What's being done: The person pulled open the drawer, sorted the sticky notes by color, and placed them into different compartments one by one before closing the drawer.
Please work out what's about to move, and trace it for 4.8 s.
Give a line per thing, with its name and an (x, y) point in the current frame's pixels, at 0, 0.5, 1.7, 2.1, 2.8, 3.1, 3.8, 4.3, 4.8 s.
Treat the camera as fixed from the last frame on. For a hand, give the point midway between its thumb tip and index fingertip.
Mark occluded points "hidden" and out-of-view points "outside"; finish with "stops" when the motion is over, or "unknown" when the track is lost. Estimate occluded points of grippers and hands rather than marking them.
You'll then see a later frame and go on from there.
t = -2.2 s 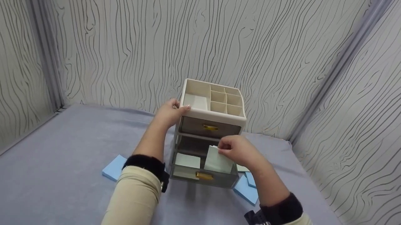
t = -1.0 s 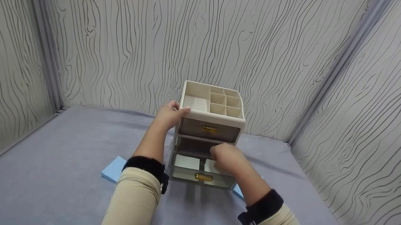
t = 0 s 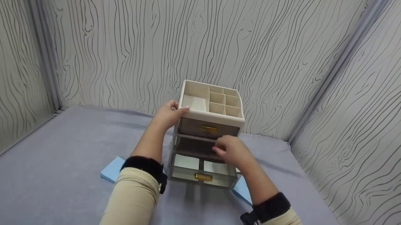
pale green sticky note pad: (243, 165) (243, 165) hidden (240, 160) (247, 158) (251, 154) (228, 155) (216, 164) (215, 165)
right hand: (222, 157) (252, 150) unknown

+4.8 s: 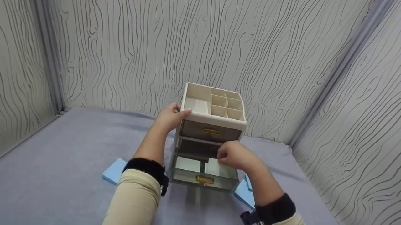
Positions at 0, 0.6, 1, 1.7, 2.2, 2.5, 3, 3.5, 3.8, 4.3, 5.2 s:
pale green sticky note pad: (217, 168) (212, 169) (210, 169) (209, 164) (209, 164) hidden hidden hidden hidden hidden hidden
translucent drawer with gold handle: (204, 176) (204, 176) (204, 176) (204, 175) (204, 174) (203, 168) (203, 157) (204, 150) stops
right hand: (225, 167) (223, 171) (223, 172) (210, 188) (211, 182) (212, 176) (210, 164) (212, 155) (210, 153) (210, 160) (207, 173)

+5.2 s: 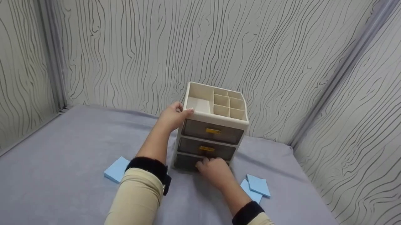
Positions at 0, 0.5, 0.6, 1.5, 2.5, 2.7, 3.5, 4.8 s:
translucent drawer with gold handle: (199, 164) (199, 175) (200, 177) (200, 186) stops
blue sticky note pad: (259, 186) (259, 186) (259, 186) (259, 186) (259, 186) (259, 186) (256, 183) (252, 169)
right hand: (209, 172) (210, 184) (210, 186) (209, 201) (235, 187) (248, 184) (258, 186) (259, 166)

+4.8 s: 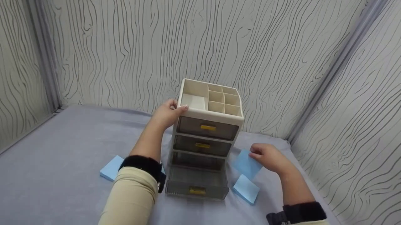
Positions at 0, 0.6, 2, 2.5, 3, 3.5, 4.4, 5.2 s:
blue sticky note pad: (247, 164) (217, 165) (207, 178) (203, 178) (206, 180) stops
right hand: (255, 161) (225, 163) (214, 176) (213, 181) (215, 175) (242, 179) (249, 186) (257, 177)

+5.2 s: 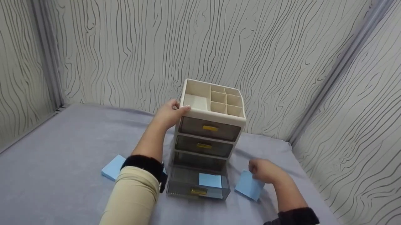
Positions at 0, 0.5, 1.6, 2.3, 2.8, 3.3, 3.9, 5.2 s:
blue sticky note pad: (249, 186) (244, 168) (214, 178) stops
left hand: (190, 115) (190, 114) (190, 114) (190, 114) (190, 114) (190, 114) (190, 115) (181, 121)
right hand: (259, 179) (253, 164) (218, 175) (215, 178) (213, 173) (229, 135) (246, 120) (246, 123)

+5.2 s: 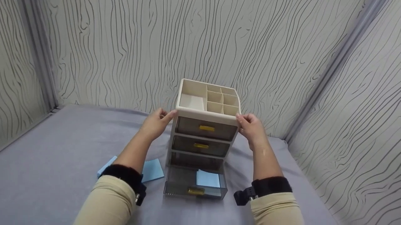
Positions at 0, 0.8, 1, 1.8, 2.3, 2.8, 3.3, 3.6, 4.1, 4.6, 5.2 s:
blue sticky note pad: (152, 170) (156, 169) (155, 169) (150, 170) (150, 159) (179, 156) (187, 171) (186, 176) (186, 178) (187, 180) (180, 178)
left hand: (178, 121) (160, 174) (159, 174) (155, 165) (154, 154) (182, 152) (193, 166) (189, 173) (188, 173) (190, 178) (184, 173)

